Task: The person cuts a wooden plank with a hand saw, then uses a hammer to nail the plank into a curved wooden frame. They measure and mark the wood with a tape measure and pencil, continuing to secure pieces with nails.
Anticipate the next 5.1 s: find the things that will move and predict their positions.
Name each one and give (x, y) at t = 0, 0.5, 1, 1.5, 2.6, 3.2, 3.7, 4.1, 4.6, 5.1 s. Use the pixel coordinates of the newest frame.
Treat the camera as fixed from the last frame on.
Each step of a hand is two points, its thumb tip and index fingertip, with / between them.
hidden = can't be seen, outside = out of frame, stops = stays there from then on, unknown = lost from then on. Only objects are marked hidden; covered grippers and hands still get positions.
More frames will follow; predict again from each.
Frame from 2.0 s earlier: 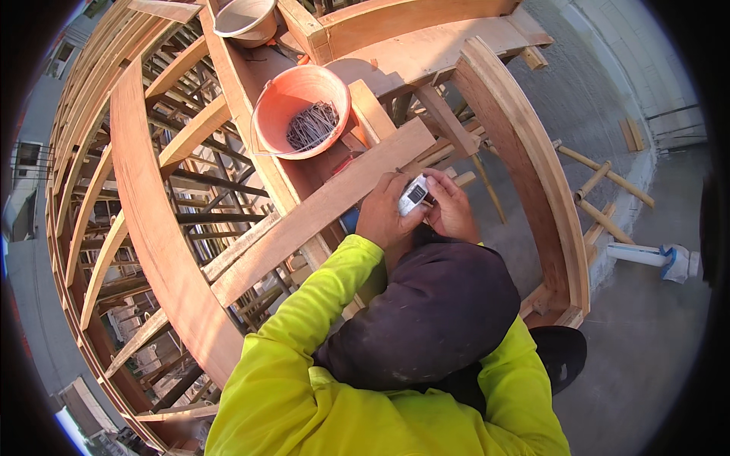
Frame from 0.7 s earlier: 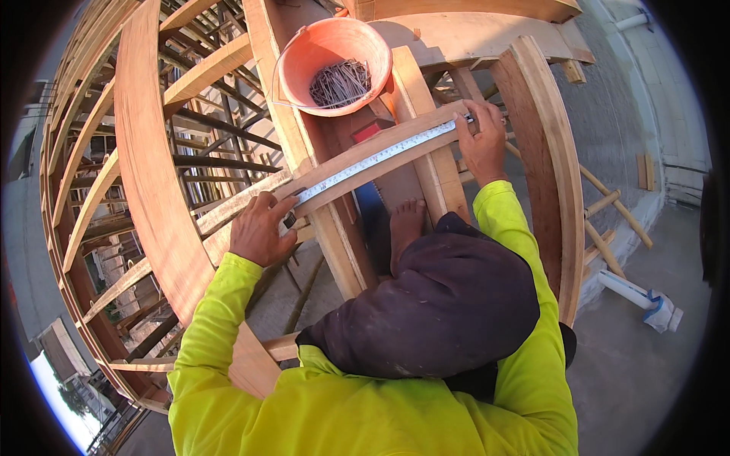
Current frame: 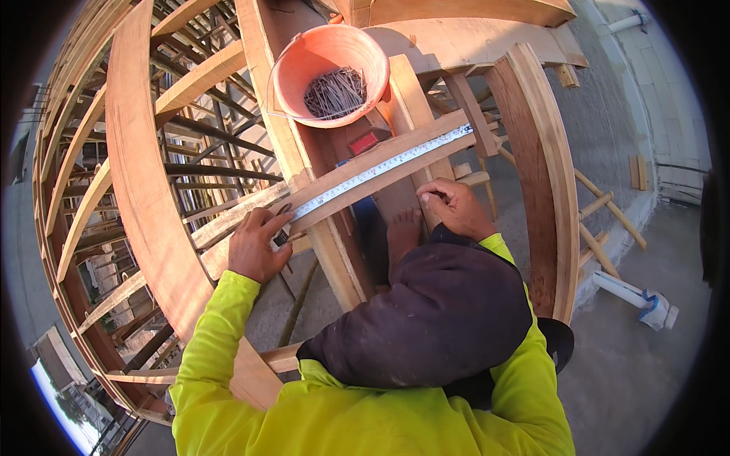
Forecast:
tape measure: (279, 234) (278, 248) (277, 258) (275, 252) (286, 247) (287, 245) (288, 247) (288, 248) (289, 248) (315, 233)
orange carpenter pencil: (386, 112) (386, 112) hidden hidden (460, 190) (432, 132) (405, 142) (400, 144) (407, 139) (499, 131)
left hand: (287, 246)/(289, 215) (282, 252)/(288, 222) (284, 259)/(289, 228) (282, 255)/(289, 223) (295, 256)/(295, 226) (293, 256)/(294, 227) (293, 256)/(294, 228) (292, 257)/(295, 227) (295, 256)/(297, 227) (329, 248)/(309, 204)
right hand: (426, 197)/(420, 190) (376, 172)/(378, 149) (369, 131)/(376, 114) (388, 205)/(390, 185) (454, 189)/(453, 192) (415, 127)/(413, 124) (381, 161)/(383, 155) (382, 164)/(387, 158) (387, 145)/(391, 141) (495, 112)/(479, 102)

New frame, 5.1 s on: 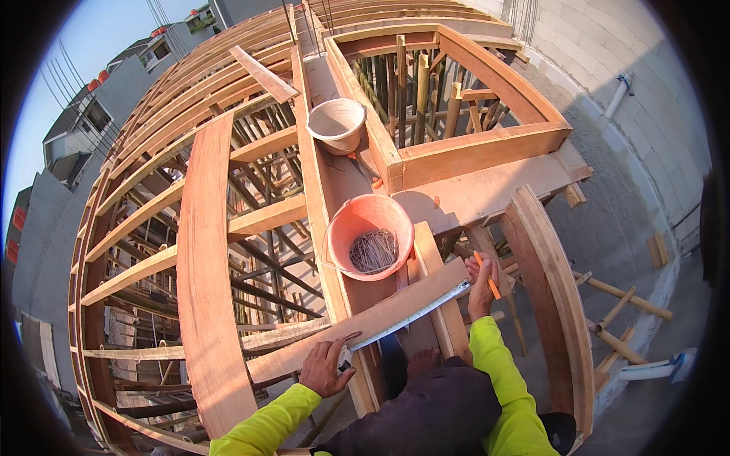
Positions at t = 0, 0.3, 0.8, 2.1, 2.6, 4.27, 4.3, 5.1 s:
tape measure: (343, 359) (347, 311) (359, 236) stops
orange carpenter pencil: (487, 275) (479, 272) (478, 285) (543, 344) (482, 327) (485, 347) (492, 346) (466, 319)
try square with red handle: hidden hidden hidden (401, 383) (428, 272) (425, 314) (424, 314) (423, 305)
long wooden plank: (364, 325) (364, 325) (362, 321) (369, 327) (351, 330) (413, 328) (413, 329) (414, 335)
left hand: (353, 371)/(342, 335) (361, 323)/(343, 287) (416, 345)/(415, 323) (381, 414)/(378, 396) (452, 330)/(434, 307) (423, 308)/(418, 306) stops
right hand: (489, 258)/(479, 252) (478, 255)/(471, 249) (467, 265)/(465, 256) (531, 332)/(520, 330) (467, 326)/(460, 318) (475, 333)/(466, 339) (485, 330)/(475, 337) (449, 314)/(450, 310)

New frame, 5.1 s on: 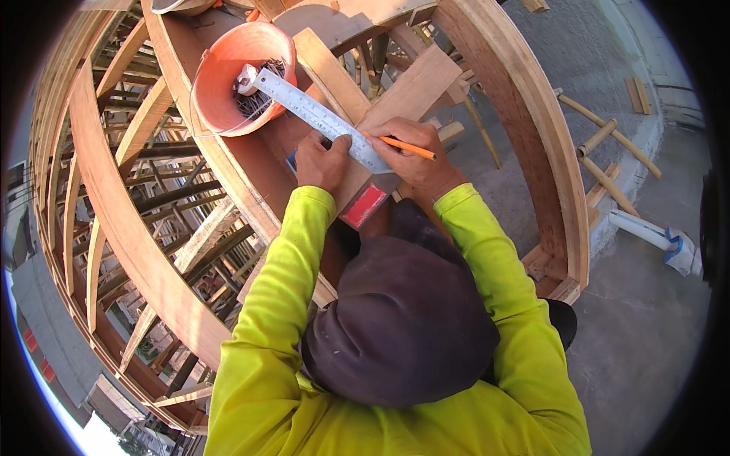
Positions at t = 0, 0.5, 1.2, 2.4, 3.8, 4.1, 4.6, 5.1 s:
orange carpenter pencil: (405, 146) (417, 148) (417, 187) (521, 175) (500, 184) (498, 189) (411, 180) (412, 185)
try square with red handle: (343, 136) (343, 136) (349, 150) (504, 124) (473, 129) (462, 132) (363, 151) (358, 157)
long wooden plank: (351, 174) (352, 174) (351, 174) (344, 180) (348, 184) (348, 196) (356, 181) (354, 189)
left hand: (344, 138)/(339, 136) (345, 137)/(339, 138) (368, 175)/(336, 152) (346, 105)/(344, 111) (364, 126)/(351, 131) (314, 134)/(321, 130) (358, 150)/(354, 149) (352, 156)/(352, 150)
right hand: (376, 143)/(376, 136) (398, 153)/(404, 155) (400, 183)/(391, 189) (510, 159)/(491, 172) (484, 172)/(472, 192) (474, 176)/(458, 190) (396, 181)/(385, 191) (397, 188)/(387, 199)

